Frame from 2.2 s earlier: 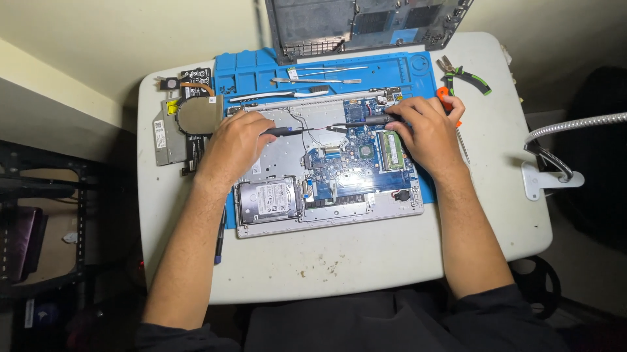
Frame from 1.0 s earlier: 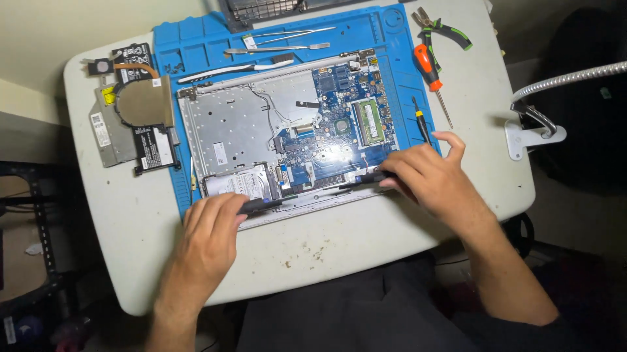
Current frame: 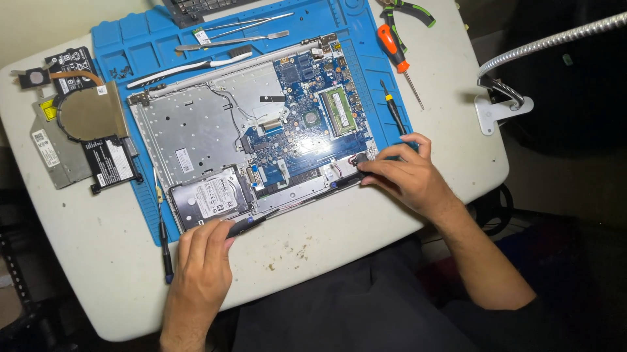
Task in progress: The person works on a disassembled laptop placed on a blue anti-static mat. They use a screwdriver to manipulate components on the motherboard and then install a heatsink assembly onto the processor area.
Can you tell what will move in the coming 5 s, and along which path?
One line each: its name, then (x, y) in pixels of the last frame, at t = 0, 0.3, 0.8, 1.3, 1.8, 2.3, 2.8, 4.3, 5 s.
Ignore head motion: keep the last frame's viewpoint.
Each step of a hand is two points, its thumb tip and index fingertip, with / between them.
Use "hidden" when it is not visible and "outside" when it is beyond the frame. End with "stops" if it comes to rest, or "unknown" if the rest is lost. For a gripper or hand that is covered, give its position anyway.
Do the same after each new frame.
black laptop speaker module: (241, 226) (242, 225) (236, 228) (236, 229) (237, 226) (236, 227) (236, 225) (226, 224) (212, 229)
left hand: (228, 240)/(230, 221) (230, 238)/(231, 220) (214, 240)/(235, 223) (207, 249)/(235, 222) (204, 249)/(236, 222) (229, 239)/(236, 221) (227, 239)/(228, 226) (206, 235)/(219, 226) (163, 251)/(178, 241)
right hand: (361, 182)/(363, 168) (361, 180)/(358, 170) (359, 181)/(361, 174) (357, 180)/(364, 177) (356, 179)/(363, 175) (374, 183)/(372, 173) (377, 181)/(384, 171) (267, 213)/(262, 216) (264, 216)/(259, 217)

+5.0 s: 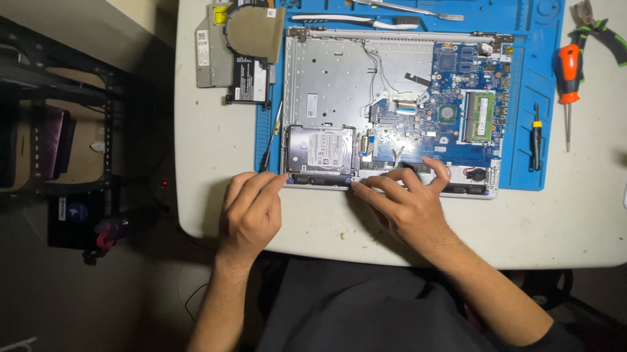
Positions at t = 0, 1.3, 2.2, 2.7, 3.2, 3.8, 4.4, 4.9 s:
left hand: (271, 180)/(286, 177) (308, 197)/(326, 184) (334, 196)/(341, 201) (339, 202)/(338, 202) (342, 206)/(339, 202) (342, 204)/(340, 201) (277, 172)/(262, 160) (283, 42)/(228, 10)
right hand: (366, 189)/(360, 188) (366, 193)/(359, 192) (408, 168)/(417, 158) (386, 109)/(406, 81) (344, 130)/(359, 95) (367, 106)/(368, 87) (516, 52)/(522, 60) (539, 69)/(542, 79)

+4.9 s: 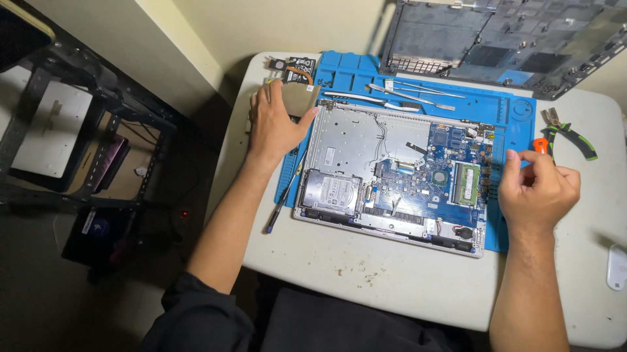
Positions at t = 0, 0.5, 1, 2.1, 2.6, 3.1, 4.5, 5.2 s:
cooling fan with copper heatsink pipe: (298, 96) (302, 94) (340, 104) (404, 213) (491, 163) (448, 129) (412, 137) (410, 138)
left hand: (316, 108)/(281, 83) (322, 109)/(284, 67) (349, 127)/(323, 97) (403, 187)/(428, 207) (379, 176)/(376, 163) (367, 157)/(380, 162) (376, 157)/(383, 138) (376, 158)/(383, 138)
right hand: (517, 153)/(520, 161) (508, 153)/(513, 164) (506, 156)/(504, 167) (446, 209)/(433, 186) (526, 163)/(526, 155) (481, 130)/(483, 120) (442, 135)/(437, 127) (442, 138)/(436, 133)

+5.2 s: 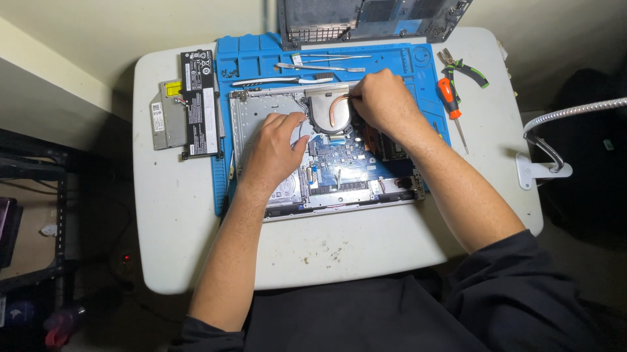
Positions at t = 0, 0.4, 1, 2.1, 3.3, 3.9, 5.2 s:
left hand: (305, 139)/(305, 117) (304, 139)/(303, 118) (297, 127)/(298, 123) (294, 125)/(295, 121) (316, 135)/(317, 123) (317, 136)/(319, 124) (308, 130)/(300, 115)

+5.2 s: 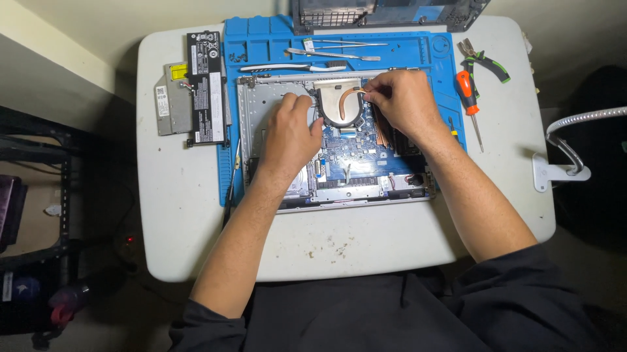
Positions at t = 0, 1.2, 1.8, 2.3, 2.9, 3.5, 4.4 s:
thin black and grey antenna wires: (312, 102) (299, 99) (299, 99) (299, 99) (300, 99) (300, 98) (308, 95)
left hand: (318, 120)/(310, 104) (281, 112)/(287, 110) (284, 112)/(287, 105) (284, 112)/(287, 106) (285, 113)/(288, 106) (287, 114)/(289, 107) (301, 115)/(308, 111)
right hand: (366, 96)/(367, 90) (326, 132)/(328, 76) (331, 131)/(331, 85) (335, 127)/(332, 84) (337, 127)/(332, 84) (334, 126)/(329, 89) (410, 87)/(407, 77)

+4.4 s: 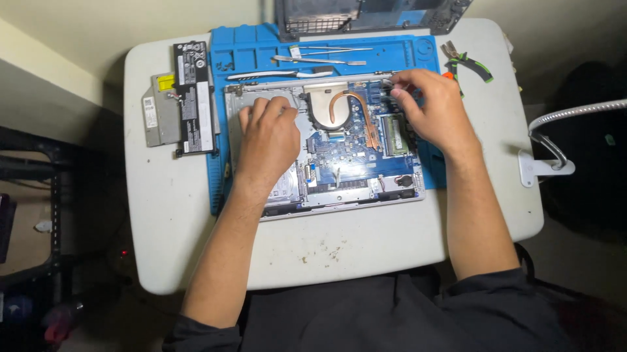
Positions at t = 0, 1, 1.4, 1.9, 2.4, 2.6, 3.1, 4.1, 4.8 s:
left hand: (289, 121)/(295, 117) (323, 131)/(326, 92) (327, 130)/(332, 101) (325, 129)/(327, 106) (322, 130)/(325, 109) (323, 130)/(324, 113) (324, 127)/(321, 113) (293, 116)/(297, 115) (291, 116)/(296, 115)
right hand: (394, 90)/(391, 80) (376, 147)/(378, 124) (371, 146)/(376, 127) (372, 146)/(376, 126) (369, 142)/(373, 120) (363, 114)/(359, 93) (358, 98)/(359, 84) (359, 98)/(355, 90) (357, 95)/(356, 89)

